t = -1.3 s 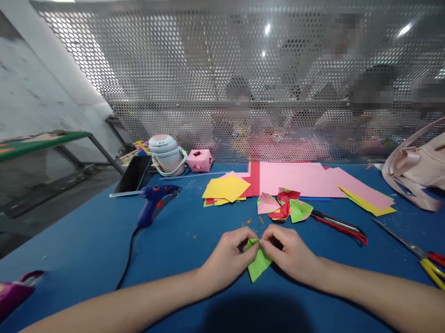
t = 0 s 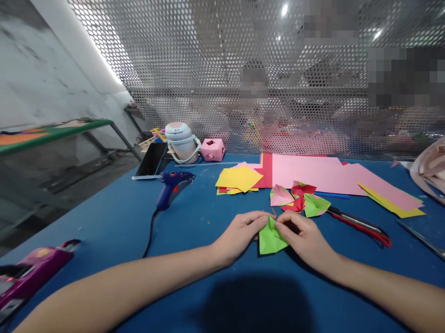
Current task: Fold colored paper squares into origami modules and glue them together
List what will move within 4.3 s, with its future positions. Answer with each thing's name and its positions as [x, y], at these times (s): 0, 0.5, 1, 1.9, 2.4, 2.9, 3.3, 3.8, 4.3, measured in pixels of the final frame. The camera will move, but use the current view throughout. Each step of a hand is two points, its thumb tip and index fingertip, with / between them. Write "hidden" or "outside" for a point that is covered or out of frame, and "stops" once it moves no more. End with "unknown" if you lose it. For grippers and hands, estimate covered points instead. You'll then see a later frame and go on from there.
green origami module: [270, 238] [271, 236] [272, 239] [272, 244] [272, 248] [270, 250] [271, 244] stops
left hand: [270, 218]/[278, 220] [272, 218]/[272, 222] [273, 221]/[273, 225] [273, 226]/[275, 231] [273, 229]/[278, 231] [273, 229]/[277, 237] [270, 228]/[274, 231] [270, 225]/[274, 230] [271, 231]/[270, 231]
right hand: [277, 223]/[277, 231] [278, 223]/[278, 229] [278, 224]/[278, 232] [277, 227]/[279, 237] [277, 231]/[280, 241] [276, 232]/[279, 241] [277, 230]/[278, 239] [277, 227]/[273, 232] [276, 231]/[272, 232]

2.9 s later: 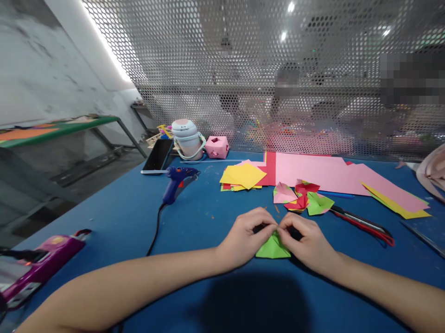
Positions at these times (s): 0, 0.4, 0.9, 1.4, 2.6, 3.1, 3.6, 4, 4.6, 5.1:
green origami module: [273, 246] [274, 240] [275, 238] [275, 238] [271, 231] [270, 234] [270, 230] [272, 225] [281, 210] [281, 210]
red and yellow origami cluster: [302, 196] [302, 196] [302, 196] [302, 196] [302, 196] [302, 196] [302, 196] [302, 196] [306, 188] [303, 191]
green and pink origami module: [318, 203] [318, 203] [318, 203] [318, 203] [318, 203] [318, 203] [318, 203] [317, 194] [320, 206] [319, 199]
red and black utility knife: [362, 225] [362, 225] [362, 225] [362, 225] [362, 225] [362, 225] [362, 225] [361, 229] [362, 238] [363, 243]
left hand: [276, 226]/[280, 234] [274, 225]/[277, 228] [274, 222]/[278, 227] [274, 228]/[273, 228] [268, 228]/[272, 224] [270, 226]/[277, 226] [267, 227]/[276, 221] [268, 227]/[276, 213] [265, 229]/[278, 216] [247, 194]/[256, 190]
right hand: [279, 229]/[282, 238] [280, 227]/[281, 236] [280, 224]/[276, 229] [279, 227]/[275, 229] [280, 224]/[279, 233] [278, 225]/[287, 240] [295, 222]/[286, 221] [324, 188]/[322, 191] [314, 196]/[310, 197] [305, 199]/[311, 193]

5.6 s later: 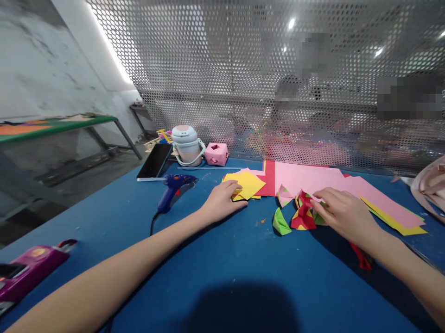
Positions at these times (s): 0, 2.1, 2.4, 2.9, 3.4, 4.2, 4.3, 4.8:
yellow paper square: [247, 185] [289, 287] [282, 277] [282, 280] stops
left hand: [246, 203]/[243, 190] [278, 307]/[279, 301] [282, 314]/[279, 312] [279, 327]/[278, 311] [277, 329]/[276, 303] [275, 327]/[275, 304] [272, 325]/[276, 305] [272, 324]/[277, 306]
right hand: [313, 201]/[313, 200] [305, 280]/[295, 283] [299, 292]/[291, 295] [297, 298]/[289, 303] [296, 314]/[289, 318] [295, 320]/[288, 324] [293, 320]/[288, 324] [289, 320]/[286, 322]

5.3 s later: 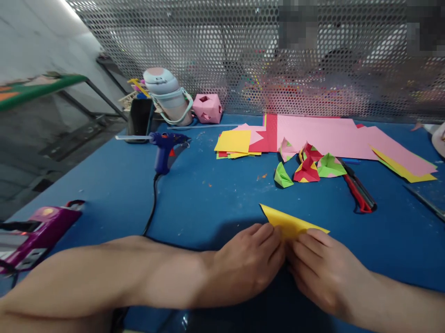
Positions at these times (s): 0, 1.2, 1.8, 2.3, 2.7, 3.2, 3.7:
left hand: [279, 260]/[278, 255] [283, 245]/[276, 248] [280, 241]/[273, 223] [280, 241]/[285, 224] [282, 243]/[285, 220] [280, 241]/[277, 202] [270, 210]/[266, 214]
right hand: [288, 262]/[290, 266] [294, 259]/[290, 263] [303, 235]/[287, 224] [346, 244]/[329, 236] [300, 232]/[284, 221] [307, 228]/[302, 222] [298, 210]/[306, 176]

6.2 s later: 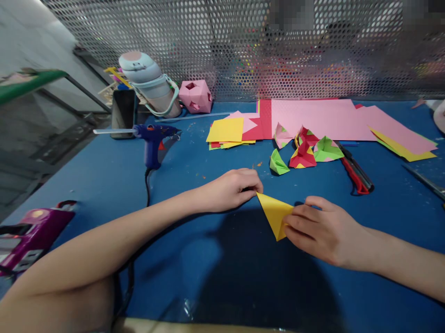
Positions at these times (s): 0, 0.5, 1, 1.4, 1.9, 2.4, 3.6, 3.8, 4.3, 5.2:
yellow paper square: [276, 215] [276, 214] [280, 212] [280, 212] [281, 218] [284, 216] [283, 214] [289, 205] [279, 201] [277, 218]
left hand: [256, 191]/[261, 198] [254, 189]/[262, 196] [273, 226]/[268, 236] [272, 221]/[266, 212] [276, 231]/[278, 225] [271, 223]/[264, 210] [265, 216]/[279, 193] [274, 209]/[278, 194] [273, 191]/[270, 188] [262, 201]/[279, 200]

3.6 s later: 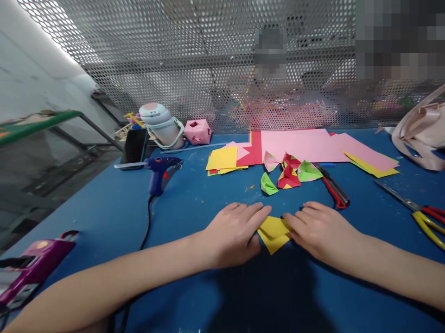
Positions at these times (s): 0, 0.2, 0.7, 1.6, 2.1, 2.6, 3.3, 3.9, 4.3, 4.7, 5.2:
yellow paper square: [274, 232] [278, 223] [269, 218] [269, 236] [268, 236] [270, 213] [272, 225] [271, 228] [274, 231] [277, 238] [278, 245]
left hand: [257, 234]/[269, 212] [264, 227]/[268, 212] [262, 209]/[261, 207] [255, 220]/[270, 218] [255, 219]/[262, 219] [262, 203]/[258, 193] [273, 222]/[270, 208] [267, 226]/[267, 210] [265, 223]/[269, 213] [271, 222]/[280, 225] [275, 229]/[274, 236]
right hand: [290, 228]/[285, 222] [288, 215]/[281, 215] [282, 211]/[284, 181] [286, 226]/[267, 205] [287, 227]/[270, 220] [282, 210]/[278, 204] [277, 217]/[279, 214] [280, 216]/[278, 214] [279, 212]/[280, 211] [278, 216]/[289, 219] [277, 222]/[280, 229]

